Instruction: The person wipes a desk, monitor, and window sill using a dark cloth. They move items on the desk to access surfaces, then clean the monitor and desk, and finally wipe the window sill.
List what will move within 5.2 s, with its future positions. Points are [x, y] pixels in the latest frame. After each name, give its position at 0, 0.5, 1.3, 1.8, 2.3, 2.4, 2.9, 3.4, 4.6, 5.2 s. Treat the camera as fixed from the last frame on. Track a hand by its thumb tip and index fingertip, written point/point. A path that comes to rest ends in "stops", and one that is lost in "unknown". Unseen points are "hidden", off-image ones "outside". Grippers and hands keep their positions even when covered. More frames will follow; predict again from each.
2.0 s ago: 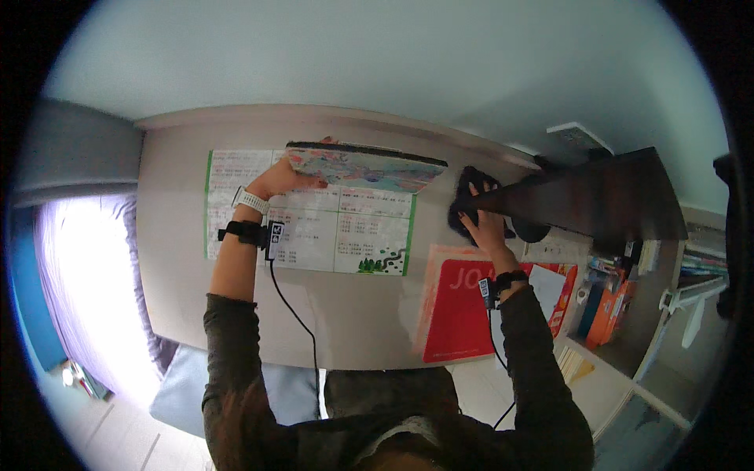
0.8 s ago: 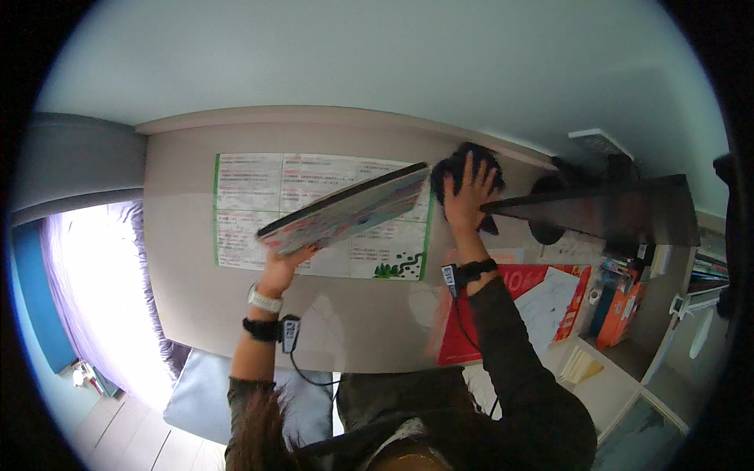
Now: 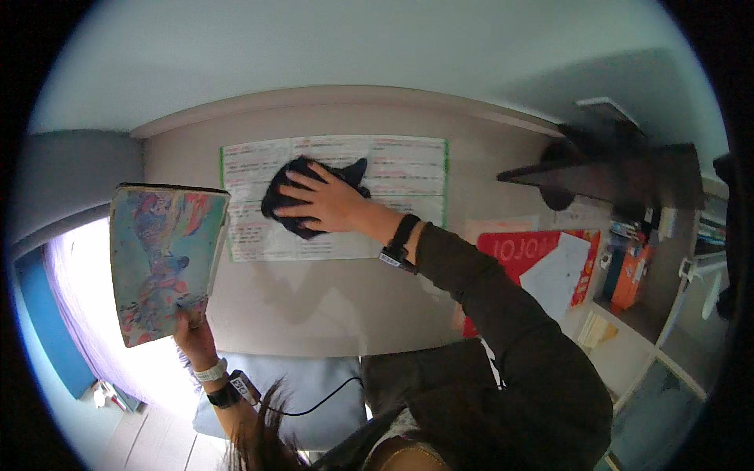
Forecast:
dark blue cloth: [309, 195] [490, 175] [395, 252] [396, 249] [420, 255] [415, 266] [269, 176] [176, 143] [286, 270] [248, 313]
tablet in colorful illustrated case: [165, 259] [245, 183] [424, 139] [421, 133] stops
chair with light gray padded back: [283, 398] [283, 398] [283, 398] [283, 398] [283, 398] [283, 398] [273, 398] [267, 397] [267, 407] [269, 411]
left hand: [176, 319]/[173, 293] [213, 246]/[205, 214] [366, 156]/[365, 131] [356, 146]/[354, 121] [178, 448]/[160, 421] [207, 467]/[191, 447] [285, 426]/[257, 422] [292, 430]/[277, 421] [281, 421]/[263, 415] [278, 420]/[265, 412]
right hand: [304, 220]/[280, 205] [476, 184]/[485, 161] [380, 277]/[368, 253] [382, 275]/[370, 250] [405, 261]/[405, 237] [393, 267]/[402, 242] [252, 199]/[246, 163] [171, 167]/[159, 149] [276, 283]/[262, 263] [265, 322]/[245, 331]

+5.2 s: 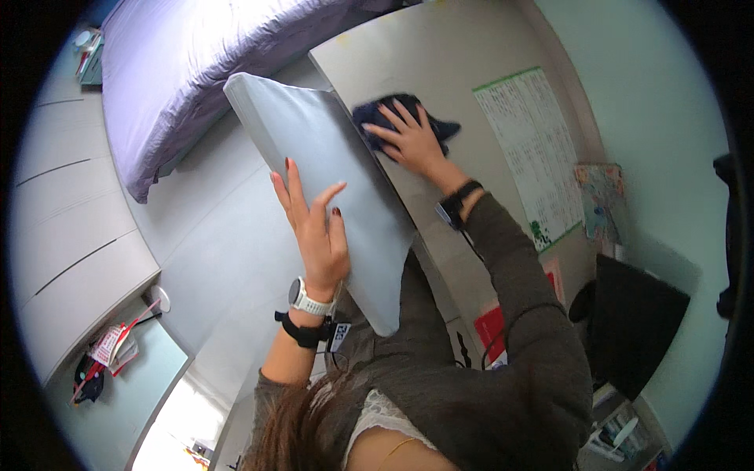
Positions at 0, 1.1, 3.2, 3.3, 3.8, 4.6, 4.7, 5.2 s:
dark blue cloth: [395, 122] [458, 208] outside outside outside outside outside outside
left hand: [329, 214]/[344, 189] [222, 216]/[226, 194] outside outside outside outside outside outside
right hand: [386, 144]/[370, 125] [448, 217]/[487, 200] outside outside outside outside outside outside

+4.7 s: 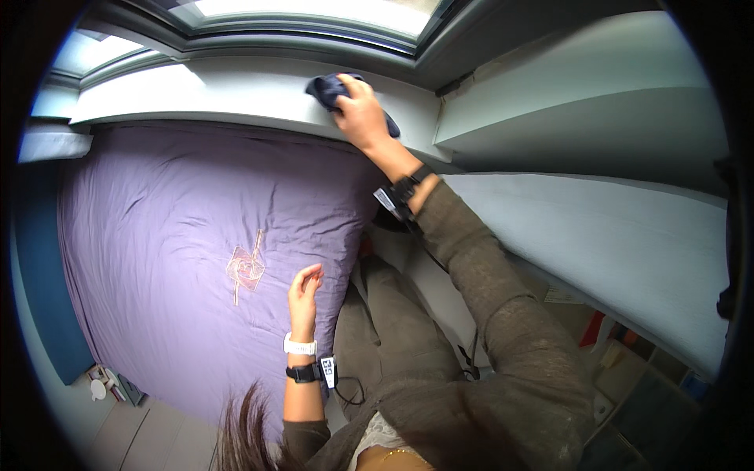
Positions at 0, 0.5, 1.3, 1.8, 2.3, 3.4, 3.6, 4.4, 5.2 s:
dark blue cloth: [336, 94] [389, 96] [404, 130] [427, 157] [442, 203] [376, 278] [374, 279] [330, 97] [244, 86]
left hand: [315, 277]/[318, 267] [308, 279]/[312, 270] [291, 300]/[296, 289] [293, 293]/[299, 282] [300, 285]/[307, 274] [317, 256]/[319, 251] [332, 258]/[327, 251] [287, 260]/[290, 248] [207, 239]/[209, 229]
right hand: [334, 114]/[332, 103] [379, 115]/[390, 108] [399, 149]/[406, 142] [426, 178]/[433, 157] [450, 197]/[439, 198] [384, 251]/[355, 252] [380, 248]/[354, 244] [331, 108]/[332, 77] [243, 100]/[239, 78]

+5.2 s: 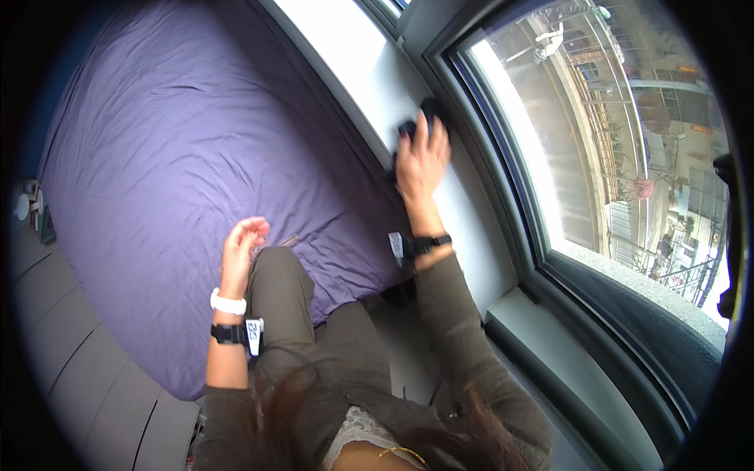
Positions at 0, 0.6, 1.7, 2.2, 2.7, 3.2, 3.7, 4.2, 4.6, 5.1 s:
dark blue cloth: [418, 130] [415, 137] [336, 3] outside outside outside outside outside outside outside
left hand: [253, 232]/[260, 221] [201, 132]/[175, 116] [217, 116]/[189, 98] stops
right hand: [403, 138]/[422, 117] [418, 129]/[441, 119] [329, 10]/outside outside outside outside outside outside outside outside

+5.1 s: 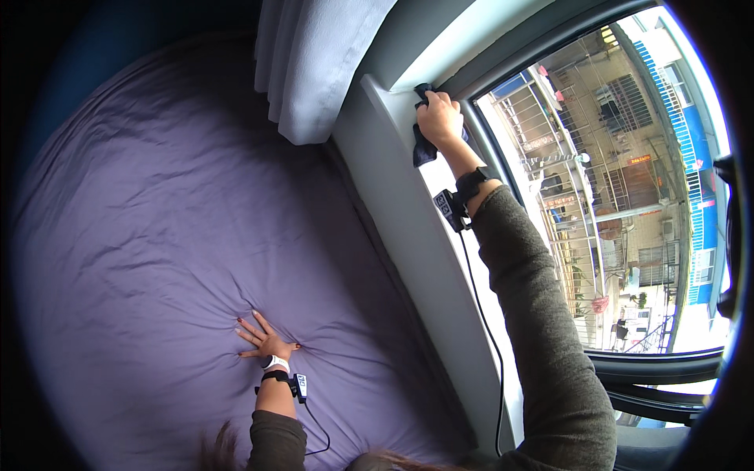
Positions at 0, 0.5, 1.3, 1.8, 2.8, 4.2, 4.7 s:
dark blue cloth: [426, 124] [410, 125] [461, 257] [435, 200] [502, 374] [514, 116] [508, 122]
left hand: [299, 345]/[249, 312] [296, 345]/[247, 311] [293, 345]/[245, 309] [288, 343]/[243, 307] [276, 372]/[255, 351] [276, 308]/[260, 292] [276, 314]/[258, 299]
right hand: [421, 108]/[426, 95] [411, 115]/[396, 99] [459, 265]/[452, 277] [427, 214]/[417, 175] [488, 390]/[492, 384] [510, 102]/[519, 86] [502, 111]/[514, 106]

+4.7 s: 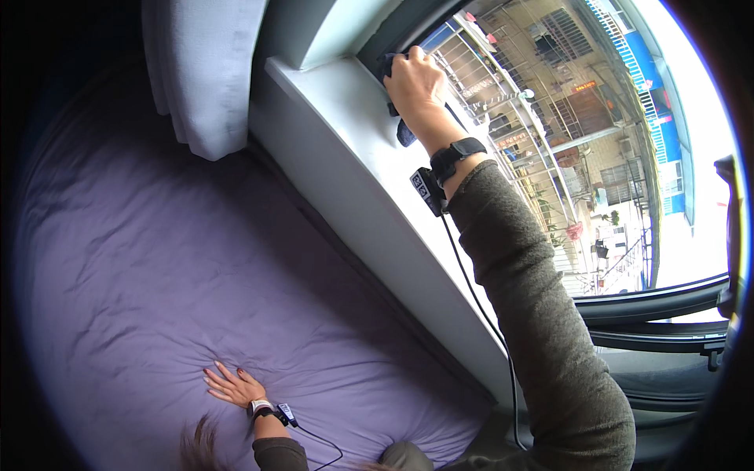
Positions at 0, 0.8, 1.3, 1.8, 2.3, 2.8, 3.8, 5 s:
dark blue cloth: [397, 88] [511, 252] [540, 303] [542, 301] [550, 316] [541, 320] [547, 406] [542, 376]
left hand: [235, 369]/[214, 362] [224, 364]/[203, 356] [226, 362]/[205, 356] [227, 364]/[204, 356] [225, 363]/[204, 356] [224, 364]/[203, 357] [190, 343]/[171, 331] [339, 470]/[330, 460]
right hand: [386, 79]/[400, 67] [508, 259]/[517, 238] [535, 312]/[543, 301] [543, 307]/[545, 303] [552, 304]/[554, 293] [542, 308]/[546, 300] [556, 392]/[553, 389] [553, 371]/[561, 370]

